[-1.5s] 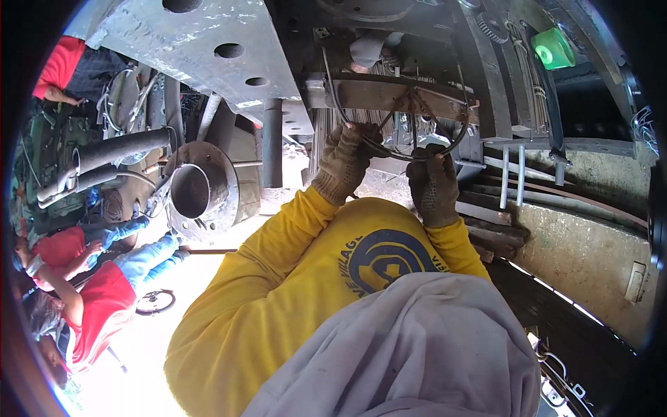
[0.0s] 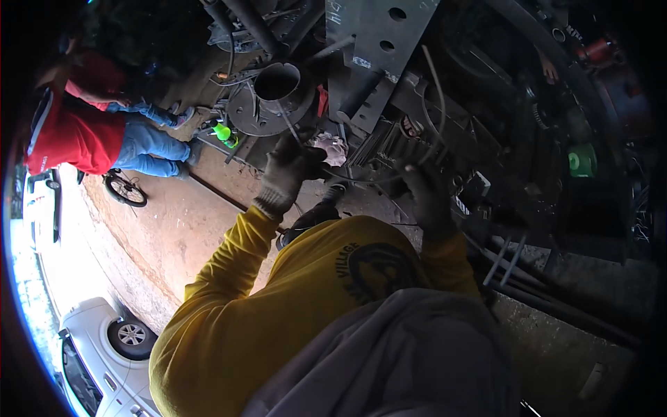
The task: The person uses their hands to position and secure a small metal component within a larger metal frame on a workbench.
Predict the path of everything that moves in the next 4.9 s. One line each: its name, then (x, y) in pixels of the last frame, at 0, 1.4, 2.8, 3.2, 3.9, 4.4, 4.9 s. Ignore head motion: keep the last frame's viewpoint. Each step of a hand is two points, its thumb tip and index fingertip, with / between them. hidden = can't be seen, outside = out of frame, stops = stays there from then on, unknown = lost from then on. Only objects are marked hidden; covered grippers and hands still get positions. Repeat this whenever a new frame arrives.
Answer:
U-shaped bent metal rod: (381, 180) (254, 95) hidden hidden hidden hidden hidden
left hand: (314, 148)/(313, 133) (234, 88)/(240, 82) (365, 133)/(381, 123) (474, 112)/(477, 94) (467, 127)/(456, 119) (479, 129)/(473, 122) (480, 131)/(475, 126)
right hand: (411, 167)/(401, 167) (354, 137)/(350, 137) (382, 249)/(378, 249) (357, 296)/(354, 299) (346, 181)/(347, 187) (357, 169)/(359, 174) (355, 165)/(354, 169)

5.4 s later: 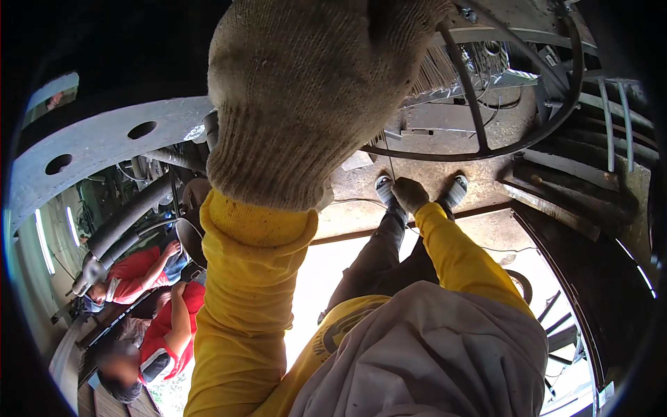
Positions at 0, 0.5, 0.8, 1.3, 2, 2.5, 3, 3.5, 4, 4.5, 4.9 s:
long thin metal rod: (390, 162) (392, 137) (425, 161) (579, 192) (572, 209) (586, 183) (583, 180) (586, 203) (583, 190) (590, 182) (589, 181)
left hand: outside (378, 20)/outside (399, 10)/outside outside outside outside outside outside outside (335, 2)/outside outside
right hand: (393, 185)/(396, 186) (396, 162)/(394, 161) (455, 234)/(453, 229) (515, 302)/(519, 286) (550, 288)/(568, 258) (562, 279)/(574, 242) (561, 277)/(571, 231) (592, 270)/(574, 239) (590, 241)/(578, 216) (588, 252)/(577, 213) (590, 246)/(577, 211)

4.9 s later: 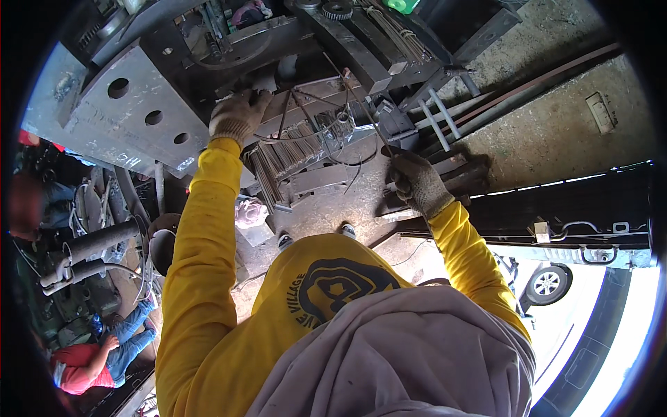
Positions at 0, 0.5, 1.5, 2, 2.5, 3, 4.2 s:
long thin metal rod: (379, 136) (379, 135) (338, 139) (352, 140) (343, 127) (350, 123) (346, 112)
right hand: (398, 157)/(386, 153) (397, 160)/(385, 154) (328, 152)/(318, 148) (348, 150)/(340, 151) (333, 142)/(321, 139) (344, 130)/(333, 135) (336, 122)/(327, 116)

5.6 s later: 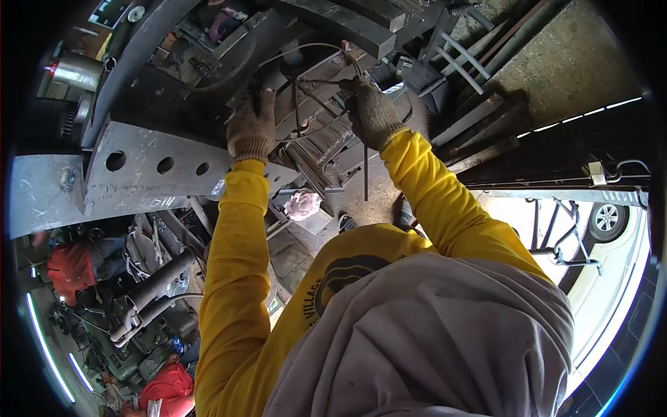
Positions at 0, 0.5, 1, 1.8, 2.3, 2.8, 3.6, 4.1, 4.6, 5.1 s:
long thin metal rod: (360, 75) (359, 72) (360, 79) (361, 76) (365, 84) (327, 132) (303, 108) (395, 103) (389, 105) (390, 101)
left hand: (268, 97)/(256, 93) (270, 91)/(252, 98) (270, 93)/(257, 101) (271, 92)/(258, 102) (269, 94)/(255, 91) (331, 153)/(315, 124) (433, 169)/(454, 148) (388, 172)/(381, 153) (373, 166)/(366, 155) (379, 160)/(368, 153)
right hand: (353, 84)/(342, 86) (352, 90)/(338, 92) (357, 101)/(327, 108) (353, 87)/(330, 94) (362, 97)/(361, 93) (355, 171)/(355, 145) (426, 129)/(411, 124) (393, 115)/(385, 119) (387, 122)/(375, 122) (387, 122)/(376, 120)

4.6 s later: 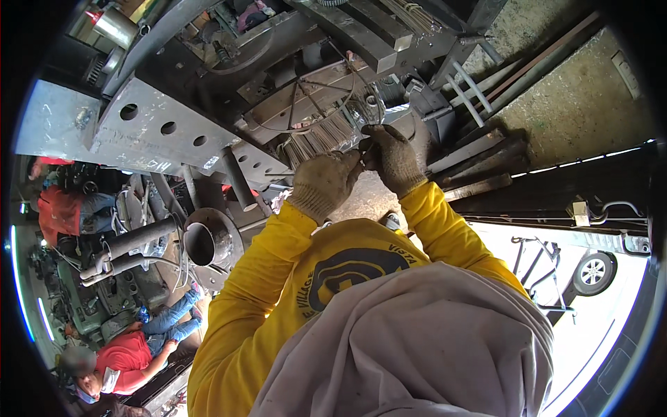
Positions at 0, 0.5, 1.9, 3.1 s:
long thin metal rod: (380, 117) (381, 113) (374, 104) (363, 95)
left hand: (354, 170)/(350, 159) (361, 165)/(353, 157) (353, 163)/(350, 152) (325, 156)/(328, 142)
right hand: (374, 131)/(364, 130) (375, 131)/(365, 128) (373, 115)/(361, 122) (373, 79)/(338, 83)

